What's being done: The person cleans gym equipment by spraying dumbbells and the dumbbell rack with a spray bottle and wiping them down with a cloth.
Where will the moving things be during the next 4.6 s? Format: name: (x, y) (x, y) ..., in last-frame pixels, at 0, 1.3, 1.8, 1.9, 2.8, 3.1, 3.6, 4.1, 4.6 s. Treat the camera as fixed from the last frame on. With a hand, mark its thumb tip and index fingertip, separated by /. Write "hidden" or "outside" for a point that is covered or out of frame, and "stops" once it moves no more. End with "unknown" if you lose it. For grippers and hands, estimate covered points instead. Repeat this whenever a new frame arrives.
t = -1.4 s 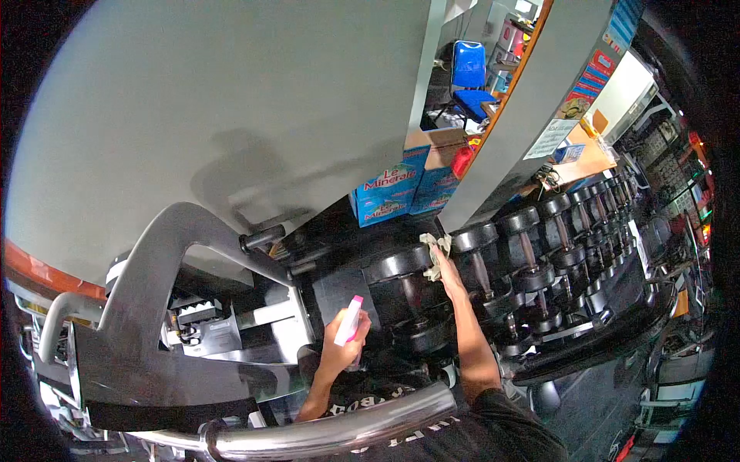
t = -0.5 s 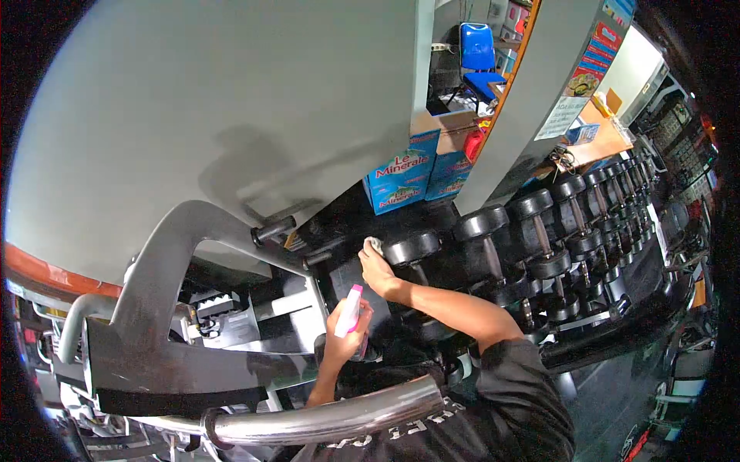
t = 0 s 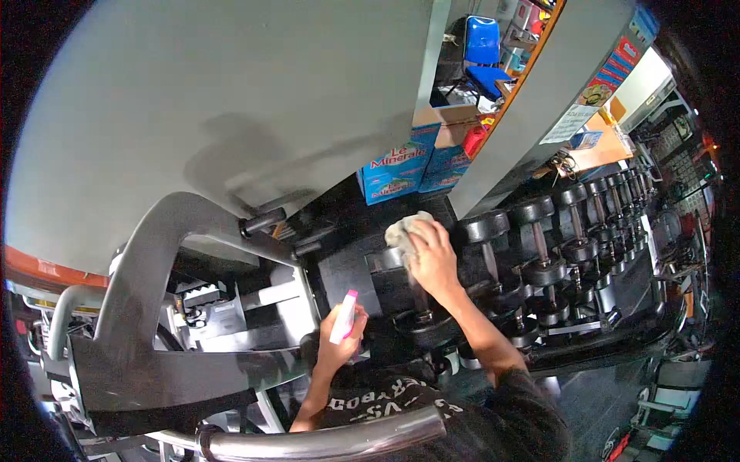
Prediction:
pink and white spray bottle: (345, 320) (340, 327) (339, 331) (341, 331) (335, 327) (331, 328) (345, 321) stops
beige cleaning cloth: (405, 232) (445, 228) (440, 229) (439, 230) (362, 235) (353, 266) (417, 251) (437, 246) (379, 259)
left hand: (365, 315)/(362, 307) (360, 324)/(355, 315) (359, 327)/(354, 319) (360, 327)/(356, 319) (354, 322)/(348, 315) (350, 321)/(344, 313) (365, 318)/(361, 309) stops
right hand: (412, 251)/(412, 231) (440, 234)/(439, 229) (443, 231)/(439, 229) (445, 229)/(438, 227) (365, 280)/(367, 268) (364, 261)/(356, 252) (428, 236)/(441, 218) (440, 238)/(444, 224) (374, 264)/(363, 252)

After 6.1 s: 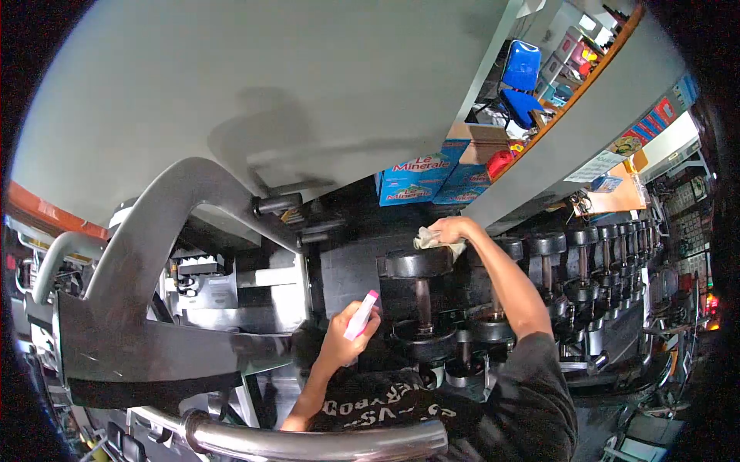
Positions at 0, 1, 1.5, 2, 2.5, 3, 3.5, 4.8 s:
pink and white spray bottle: (361, 318) (365, 316) (370, 318) (371, 319) (367, 319) (369, 324) (368, 323) (343, 341)
beige cleaning cloth: (434, 240) (416, 235) (392, 248) (411, 235) (417, 244) (441, 246) (387, 270) (394, 267)
left hand: (378, 319)/(375, 309) (381, 316)/(378, 309) (387, 318)/(384, 311) (389, 320)/(386, 311) (384, 320)/(382, 312) (388, 327)/(385, 317) (387, 326)/(385, 317) (365, 346)/(363, 332)
right hand: (432, 242)/(426, 236) (407, 235)/(404, 230) (405, 246)/(387, 245) (410, 236)/(406, 233) (424, 244)/(411, 240) (434, 241)/(426, 235) (406, 265)/(386, 263) (373, 282)/(373, 275)

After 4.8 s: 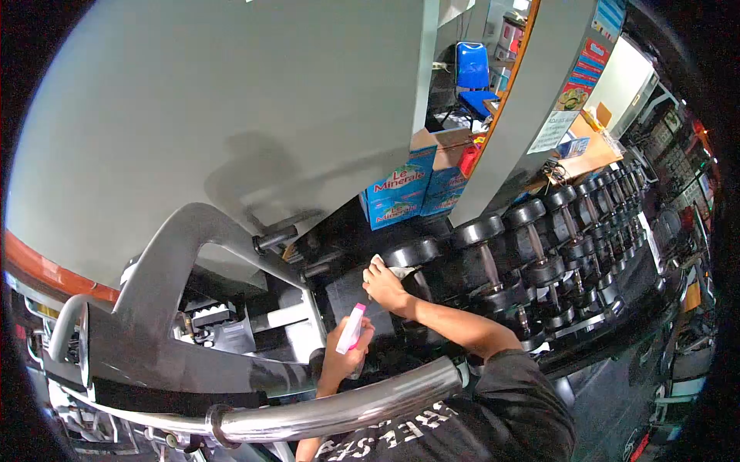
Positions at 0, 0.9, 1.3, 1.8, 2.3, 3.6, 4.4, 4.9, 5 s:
pink and white spray bottle: (351, 330) (376, 327) (369, 329) (372, 327) (357, 316) (373, 322) (358, 322) stops
beige cleaning cloth: (388, 267) (441, 250) (440, 242) (441, 242) (389, 258) (441, 271) (419, 278) (386, 282) (393, 283)
left hand: (372, 331)/(367, 319) (395, 328)/(391, 318) (388, 329)/(385, 319) (391, 327)/(387, 316) (378, 312)/(374, 304) (390, 323)/(388, 314) (379, 321)/(376, 311) stops
right hand: (372, 284)/(371, 279) (447, 237)/(438, 234) (443, 237)/(451, 230) (443, 237)/(448, 232) (376, 278)/(371, 268) (447, 260)/(454, 254) (428, 275)/(425, 264) (395, 274)/(383, 269) (403, 273)/(391, 268)

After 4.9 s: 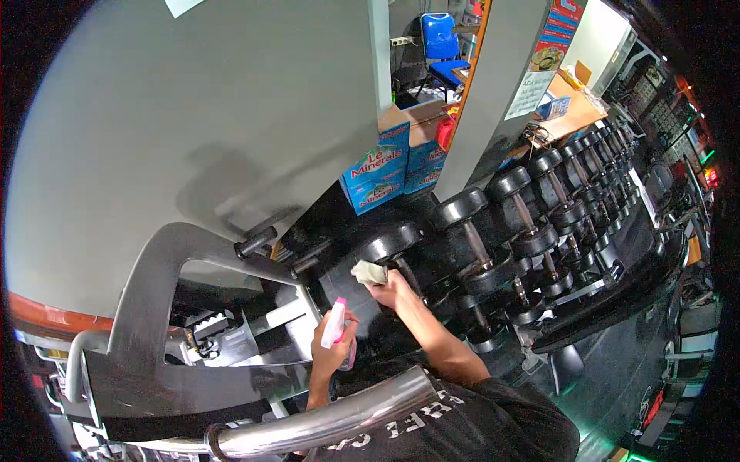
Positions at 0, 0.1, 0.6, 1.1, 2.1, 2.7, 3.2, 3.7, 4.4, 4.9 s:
pink and white spray bottle: (335, 326) (340, 325) (345, 329) (367, 338) outside (416, 410) (423, 328) (422, 330) (419, 352) (420, 356)
beige cleaning cloth: (370, 273) (377, 273) (438, 254) (444, 304) (473, 419) (495, 380) (490, 300) (403, 275) (401, 273) (396, 294)
left hand: (354, 320)/(350, 311) (358, 321)/(354, 311) (365, 328)/(361, 318) (375, 363)/(370, 351) (416, 461)/(413, 456) (434, 404)/(424, 394) (435, 320)/(425, 324) (434, 322)/(425, 324) (432, 343)/(426, 341) (433, 346)/(427, 344)
right hand: (378, 263)/(365, 260) (385, 262)/(373, 258) (446, 251)/(435, 240) (460, 303)/(442, 288) (473, 426)/(481, 401) (503, 382)/(499, 357) (497, 301)/(490, 278) (421, 278)/(408, 267) (415, 273)/(398, 270) (402, 291)/(393, 293)

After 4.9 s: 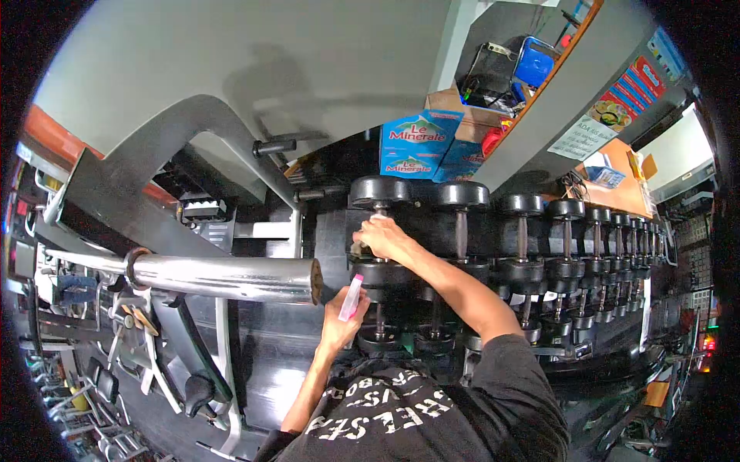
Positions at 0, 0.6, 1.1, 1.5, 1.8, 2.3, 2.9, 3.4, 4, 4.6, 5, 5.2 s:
pink and white spray bottle: (350, 300) (346, 304) (338, 303) (321, 311) (327, 305) (332, 301) (318, 304) (323, 307) (350, 313) (335, 316) (312, 327) (317, 330)
beige cleaning cloth: (363, 239) (396, 233) (373, 239) (341, 253) (403, 252) (401, 253) (360, 257) (346, 238) (426, 263) (359, 266) (354, 279) (346, 272)
left hand: (367, 297)/(362, 293) (361, 302)/(357, 296) (355, 299)/(352, 294) (337, 306)/(334, 301) (344, 301)/(341, 297) (350, 297)/(347, 291) (336, 298)/(333, 293) (340, 302)/(338, 297) (362, 312)/(359, 308) (349, 316)/(346, 311) (329, 323)/(328, 320) (332, 327)/(331, 323)
right hand: (370, 239)/(362, 237) (399, 224)/(406, 210) (369, 240)/(366, 227) (349, 255)/(350, 250) (394, 252)/(394, 247) (394, 253)/(385, 248) (377, 259)/(361, 251) (352, 243)/(346, 231) (437, 267)/(435, 250) (366, 287)/(354, 278) (340, 285)/(336, 271) (349, 292)/(345, 282)

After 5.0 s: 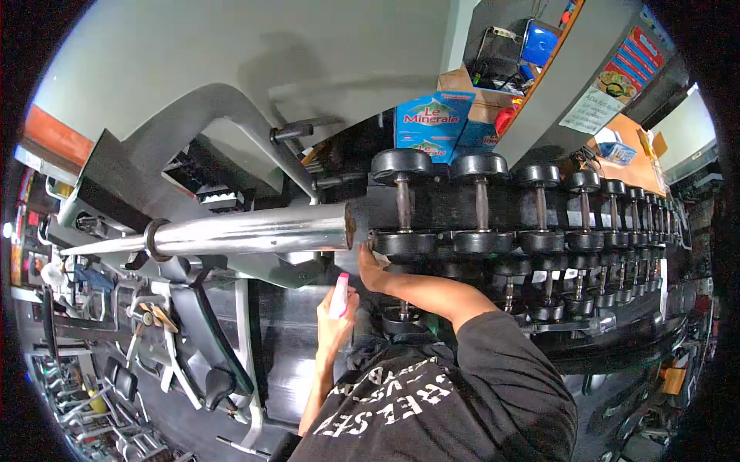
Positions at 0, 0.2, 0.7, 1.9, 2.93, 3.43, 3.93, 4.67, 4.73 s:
pink and white spray bottle: (339, 298) (343, 302) (364, 296) (358, 304) (355, 309) (341, 314) (329, 311) (313, 314) (309, 315)
beige cleaning cloth: (377, 256) (370, 248) (433, 234) (398, 242) (441, 248) (416, 267) (404, 274) (388, 275) (383, 264)
left hand: (356, 293)/(355, 290) (358, 297)/(357, 294) (380, 292)/(379, 288) (375, 300)/(373, 297) (375, 305)/(372, 304) (361, 310)/(359, 306) (349, 307)/(347, 304) (333, 310)/(331, 307) (328, 311)/(327, 309)
right hand: (364, 263)/(358, 249) (373, 268)/(368, 258) (439, 249)/(435, 234) (368, 253)/(362, 251) (433, 257)/(435, 251) (428, 260)/(424, 256) (406, 268)/(401, 261) (387, 273)/(388, 259) (382, 271)/(384, 254)

